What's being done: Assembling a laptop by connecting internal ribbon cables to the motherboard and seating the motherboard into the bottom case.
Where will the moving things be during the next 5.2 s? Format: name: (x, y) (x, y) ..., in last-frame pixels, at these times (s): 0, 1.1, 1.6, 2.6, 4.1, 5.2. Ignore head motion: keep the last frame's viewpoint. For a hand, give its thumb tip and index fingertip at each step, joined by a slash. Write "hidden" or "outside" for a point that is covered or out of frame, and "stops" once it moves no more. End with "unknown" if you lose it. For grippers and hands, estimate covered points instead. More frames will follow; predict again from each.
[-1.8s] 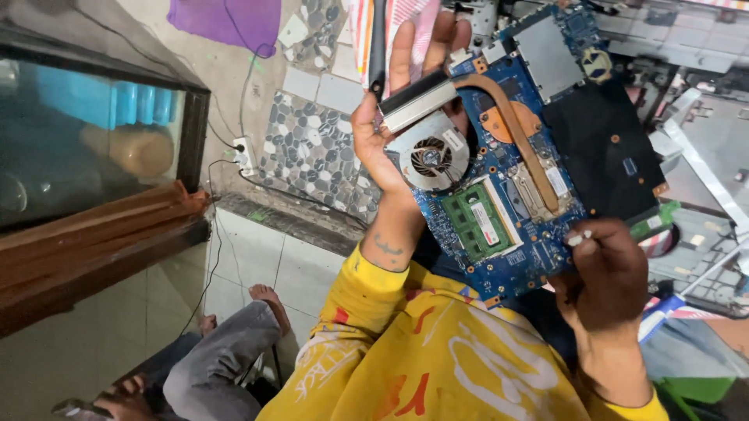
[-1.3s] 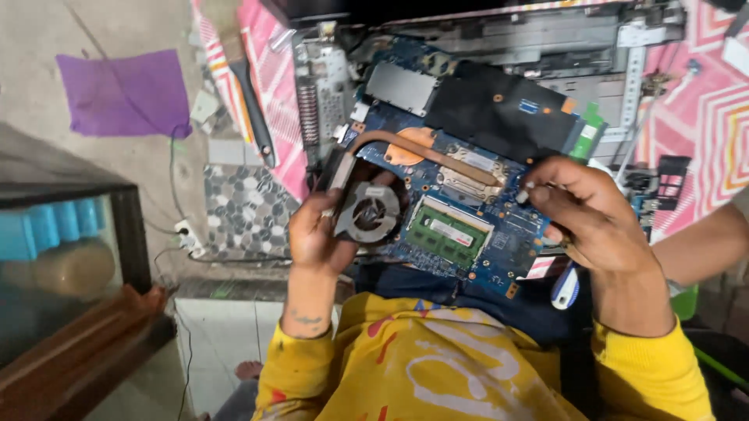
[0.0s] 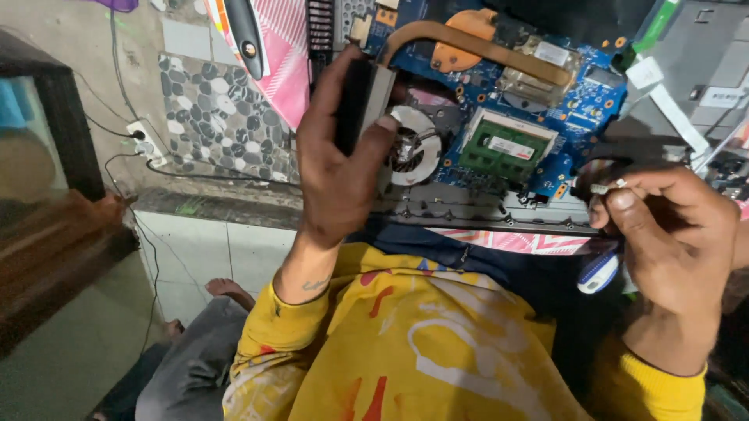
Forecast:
blue laptop motherboard: (527, 56) (512, 53) stops
short black cable with white connector: (609, 187) (486, 221) (460, 232) (438, 198) (440, 190) (430, 205)
left hand: (384, 130)/(358, 51) (481, 224)/(471, 206) (438, 232)/(443, 224) (428, 203)/(421, 192) (411, 181)/(388, 130) (406, 219)/(394, 182)
right hand: (617, 196)/(622, 187) (505, 233)/(506, 224) (472, 246)/(475, 233) (468, 208)/(473, 199) (464, 205)/(465, 194) (447, 240)/(459, 224)

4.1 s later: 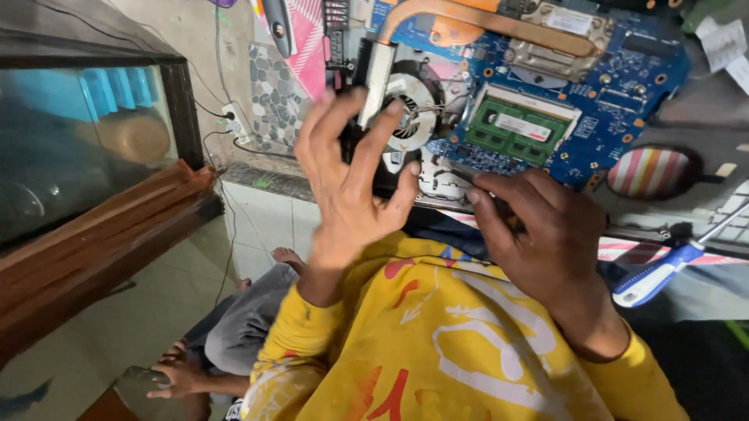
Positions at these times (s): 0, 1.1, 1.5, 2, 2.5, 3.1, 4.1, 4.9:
silver laptop cooling fan: (404, 115) (404, 115) (404, 115) (404, 115) (404, 115) (412, 85) (412, 94) (450, 18)
short black cable with white connector: (454, 173) (437, 188) (427, 168) (414, 152) (412, 144) (410, 140) (374, 127) (403, 145)
left hand: (419, 161)/(395, 105) (406, 200)/(394, 160) (416, 186)/(418, 179) (402, 149)/(401, 147) (399, 150)/(401, 140) (400, 162)/(406, 149) (365, 147)/(373, 136) (391, 160)/(394, 138)
right hand: (480, 192)/(480, 179) (458, 228)/(472, 212) (418, 223)/(426, 206) (472, 190)/(468, 180) (465, 151)/(458, 128) (474, 83)/(477, 52) (426, 138)/(437, 109) (380, 55)/(450, 35)

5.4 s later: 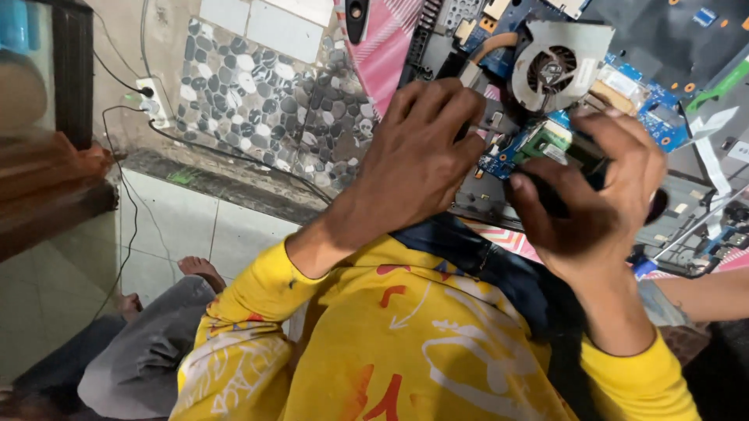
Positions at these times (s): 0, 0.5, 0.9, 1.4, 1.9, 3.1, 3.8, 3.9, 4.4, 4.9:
short black cable with white connector: (486, 145) (490, 147) (485, 154) (486, 156) (484, 162) (488, 157) (486, 160) (486, 159) (487, 154) (490, 152)
left hand: (476, 150)/(464, 146) (479, 144)/(470, 142) (487, 146)/(473, 143) (477, 155)/(473, 149) (480, 158)/(473, 149) (482, 150)/(479, 140) (483, 133)/(492, 116) (491, 136)/(503, 114) (484, 149)/(487, 131) (484, 145)/(493, 117)
right hand: (512, 175)/(527, 170) (496, 172)/(505, 161) (490, 174)/(498, 151) (492, 171)/(500, 155) (491, 173)/(495, 153) (492, 169)/(500, 156) (490, 170)/(494, 150) (488, 163)/(497, 150) (483, 162)/(494, 154) (496, 175)/(506, 156)

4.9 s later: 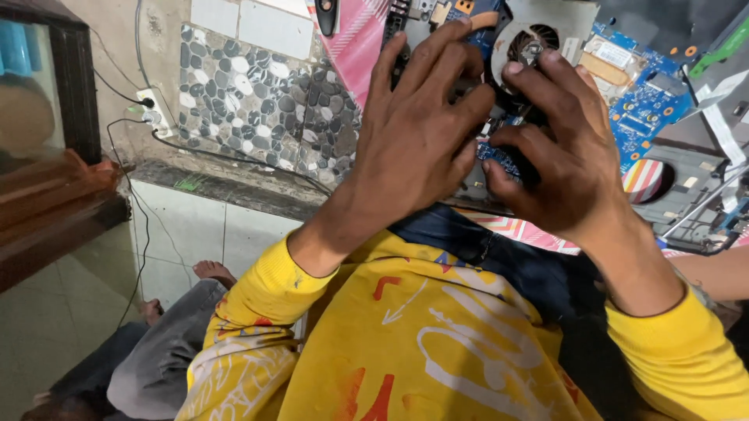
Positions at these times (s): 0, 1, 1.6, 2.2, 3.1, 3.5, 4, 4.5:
short black cable with white connector: (482, 138) (484, 133) (490, 126) (485, 135) (482, 142) (483, 155) (485, 160) (484, 166)
left hand: (476, 131)/(482, 100) (474, 153)/(471, 143) (479, 146)/(479, 136) (478, 156)/(479, 153) (472, 151)/(476, 142) (473, 161)/(476, 153) (478, 166)/(479, 158) (477, 167)/(481, 156)

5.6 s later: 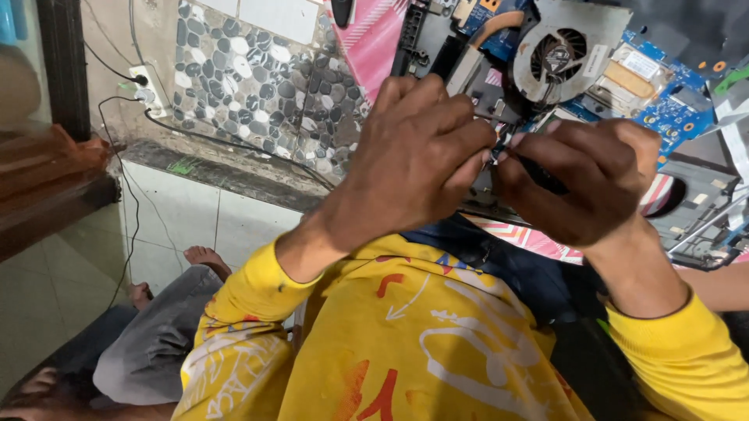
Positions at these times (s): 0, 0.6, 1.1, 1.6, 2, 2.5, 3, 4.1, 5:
silver laptop cooling fan: (562, 55) (562, 55) (561, 51) (553, 51) (549, 52) (542, 46) (545, 52) (537, 55) (533, 71)
short black cable with white connector: (496, 150) (489, 140) (489, 143) (487, 147) (485, 150) (479, 149) hidden hidden (483, 139)
left hand: (484, 150)/(485, 143) (478, 138)/(472, 139) (477, 139)/(472, 137) (478, 139)/(474, 142) (481, 141)/(475, 136) (481, 145)/(472, 134) (475, 146)/(467, 138) (476, 149)/(467, 135) (469, 151)/(462, 148)
right hand: (503, 146)/(504, 163) (513, 157)/(515, 145) (504, 163)/(509, 148) (502, 169)/(498, 148) (493, 168)/(503, 147) (502, 158)/(496, 139) (500, 162)/(494, 139) (500, 167)/(497, 142) (527, 153)/(541, 142)

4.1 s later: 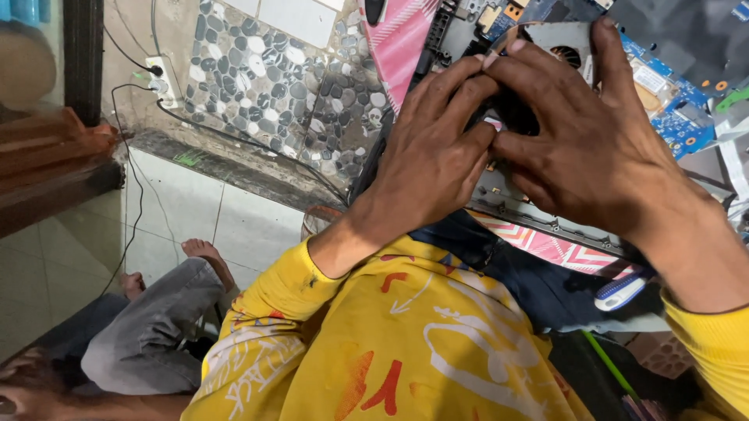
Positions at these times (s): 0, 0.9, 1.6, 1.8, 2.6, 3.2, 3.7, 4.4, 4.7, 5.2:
short black cable with white connector: hidden (505, 136) (516, 148) (505, 150) (507, 154) (507, 138) stops
left hand: (495, 147)/(486, 133) (489, 148)/(484, 144) (513, 147)/(502, 141) (487, 150)/(496, 147) (495, 156)/(503, 147) (488, 153)/(497, 139) (482, 151)/(490, 140) (486, 146)/(489, 132) (484, 145)/(490, 130) (490, 147)/(489, 130)
right hand: (515, 167)/(513, 143) (544, 153)/(559, 142) (524, 138)/(535, 136) (525, 145)/(535, 144) (516, 150)/(523, 140) (530, 150)/(531, 133) (531, 164)/(522, 139) (530, 157)/(527, 131) stops

